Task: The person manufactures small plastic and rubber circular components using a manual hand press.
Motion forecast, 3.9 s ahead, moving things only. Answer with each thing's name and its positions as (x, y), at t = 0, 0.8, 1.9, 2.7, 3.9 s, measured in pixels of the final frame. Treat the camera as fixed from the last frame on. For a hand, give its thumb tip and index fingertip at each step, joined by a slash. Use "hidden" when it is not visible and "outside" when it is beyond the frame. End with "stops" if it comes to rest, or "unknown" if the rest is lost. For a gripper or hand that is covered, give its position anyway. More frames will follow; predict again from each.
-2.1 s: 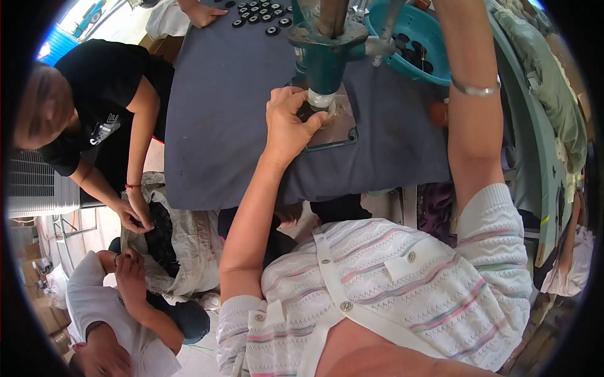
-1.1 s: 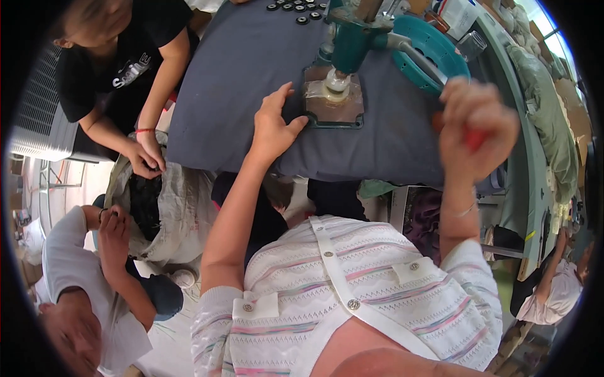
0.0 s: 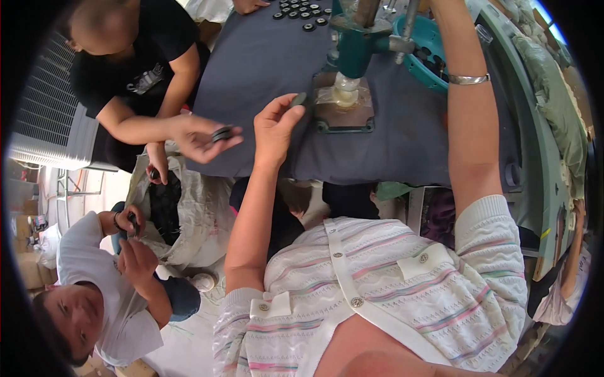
metal press lever with red knob: (411, 19) (414, 14) (413, 10) (409, 19) (415, 78)
small black disc: (298, 100) (270, 133) hidden hidden hidden
small black disc: (222, 134) (222, 134) (222, 134) (343, 94) (326, 89)
left hand: (304, 109)/(300, 99) (261, 148)/(275, 124) (231, 152)/(222, 136) (345, 104)/(336, 87) (338, 105)/(330, 72)

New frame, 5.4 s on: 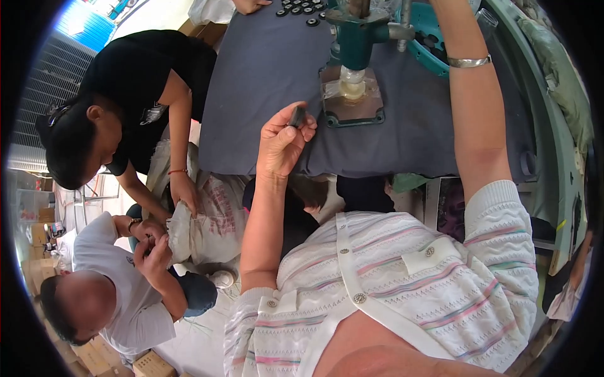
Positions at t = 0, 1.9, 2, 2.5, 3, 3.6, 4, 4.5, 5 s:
metal press lever with red knob: (406, 11) outside outside outside outside outside outside outside outside
small black disc: (298, 117) (190, 198) (169, 202) hidden hidden hidden hidden hidden hidden
left hand: (293, 131)/(304, 103) (186, 202)/(180, 187) (163, 207)/(162, 195) (242, 149)/(234, 135) (339, 121)/(321, 93) (350, 134)/(331, 92) (351, 142)/(331, 95) (358, 126)/(342, 85) (359, 122)/(355, 121)

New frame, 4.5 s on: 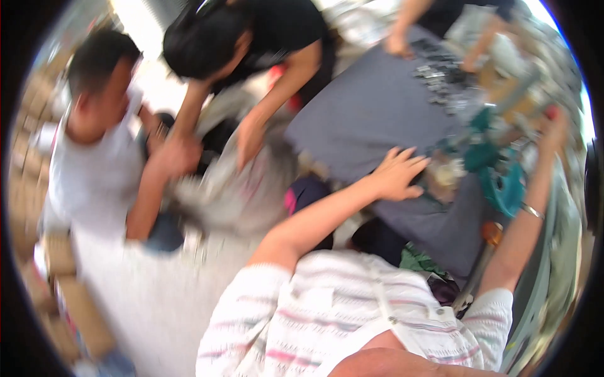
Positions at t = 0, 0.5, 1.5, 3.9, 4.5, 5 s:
metal press lever with red knob: (528, 139) (529, 148) (525, 142) (520, 151) (506, 157) (507, 156)
small black disc: hidden hidden hidden (350, 135) (434, 172) (431, 171)
left hand: (423, 195)/(432, 161) (424, 193)/(421, 191) (383, 163)/(378, 165) (353, 141)/(347, 128) (435, 179)/(438, 165) (437, 183)/(438, 166)
right hand: (556, 118)/(557, 112) (552, 110)/(548, 103) (554, 103)/(545, 102) (556, 109)/(548, 100) (555, 103)/(546, 102) (553, 97)/(545, 94)

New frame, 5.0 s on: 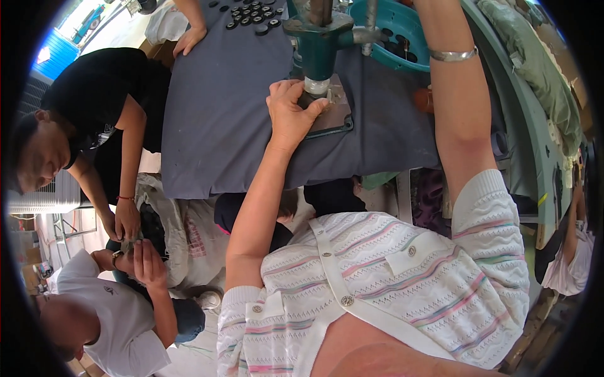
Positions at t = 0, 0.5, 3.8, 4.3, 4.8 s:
metal press lever with red knob: (371, 13) (404, 53) hidden (372, 18) (380, 14)
small black disc: hidden hidden (268, 129) (307, 97) (297, 98)
left hand: (324, 105)/(311, 87) (312, 109)/(299, 78) (277, 139)/(263, 122) (323, 102)/(311, 82) (311, 106)/(299, 75)

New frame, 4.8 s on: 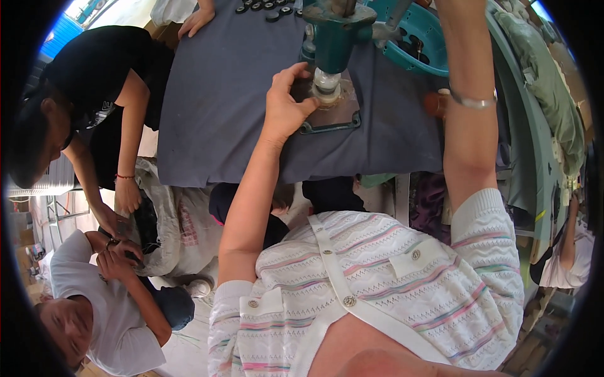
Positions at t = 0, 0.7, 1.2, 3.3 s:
metal press lever with red knob: (400, 11) (430, 43) outside outside
left hand: (316, 99)/(307, 66) (301, 97)/(300, 64) (325, 97)/(311, 77) (162, 203)/(171, 190)

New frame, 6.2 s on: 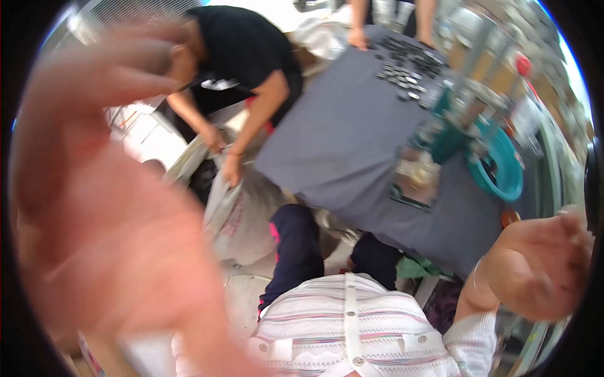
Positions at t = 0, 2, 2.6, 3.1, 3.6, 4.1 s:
left hand: (349, 206)/(311, 113) (218, 180)/(213, 178) (256, 172)/(253, 171) (249, 173)/(249, 175) (261, 171)/(263, 172) (252, 202)/(255, 200)

